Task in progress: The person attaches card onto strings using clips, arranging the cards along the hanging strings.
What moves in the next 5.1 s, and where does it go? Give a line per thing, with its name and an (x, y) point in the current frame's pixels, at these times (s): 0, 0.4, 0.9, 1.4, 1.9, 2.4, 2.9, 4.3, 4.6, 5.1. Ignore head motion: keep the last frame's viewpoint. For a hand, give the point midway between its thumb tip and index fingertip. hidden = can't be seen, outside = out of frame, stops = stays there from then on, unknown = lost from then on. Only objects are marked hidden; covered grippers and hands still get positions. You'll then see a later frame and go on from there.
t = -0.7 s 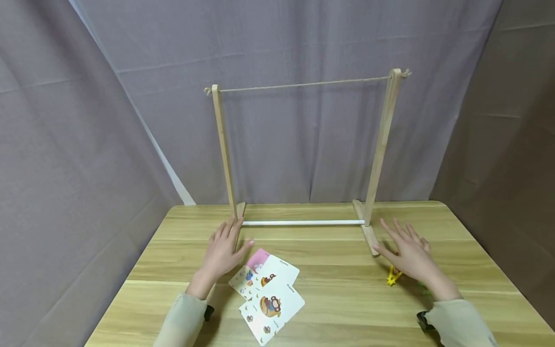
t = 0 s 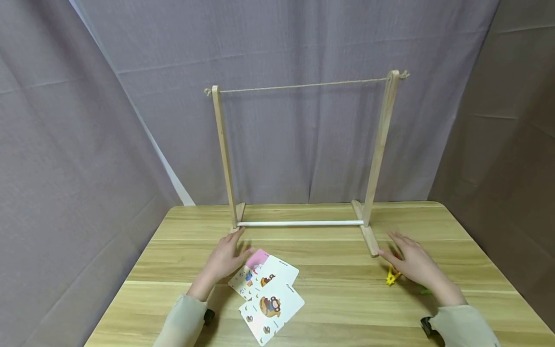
left hand: (258, 236) (256, 241) (259, 249) (262, 259) (263, 263) (264, 266) (265, 265) (279, 267) stops
right hand: (391, 240) (395, 243) (397, 250) (402, 251) (408, 253) (408, 256) (406, 256) (399, 259) stops

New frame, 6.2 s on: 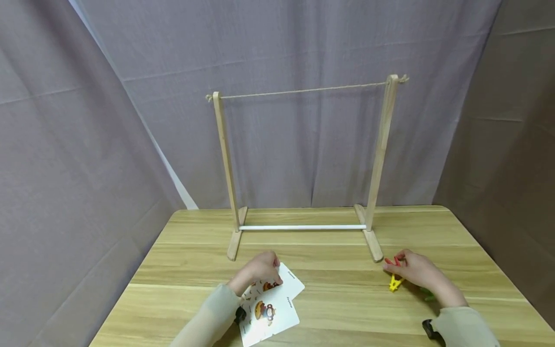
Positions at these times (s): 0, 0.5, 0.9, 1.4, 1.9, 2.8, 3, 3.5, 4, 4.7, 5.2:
white monkey picture card: (266, 313) (266, 313) (266, 315) (270, 309) (271, 307) (267, 301) (267, 301) (267, 295) (266, 287) (264, 274) (263, 258)
white monkey picture card: (274, 286) (272, 287) (272, 287) (289, 281) (289, 286) stops
left hand: (290, 273) (289, 275) (290, 275) (289, 271) (291, 277) (288, 273) (288, 273) (286, 268) (284, 259) (279, 250) (275, 237)

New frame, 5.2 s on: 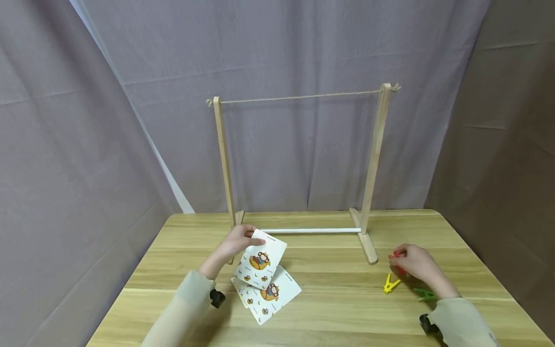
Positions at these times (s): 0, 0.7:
white monkey picture card: (260, 260) (256, 237)
left hand: (272, 239) (267, 218)

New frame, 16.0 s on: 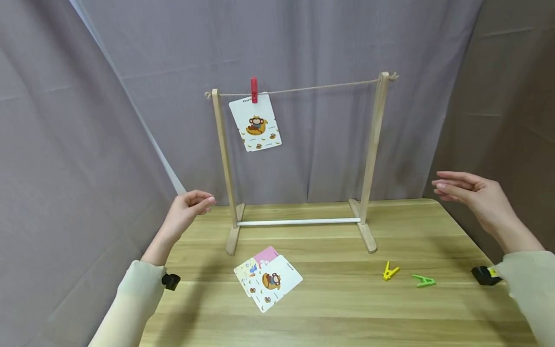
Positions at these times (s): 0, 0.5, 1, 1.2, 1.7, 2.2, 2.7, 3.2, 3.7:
left hand: (223, 198) (214, 217) (223, 237) (226, 243) (231, 252) (230, 252) (234, 256) (244, 256) (254, 255)
right hand: (444, 180) (456, 206) (454, 235) (453, 241) (449, 248) (459, 249) (457, 251) (446, 257) (437, 263)

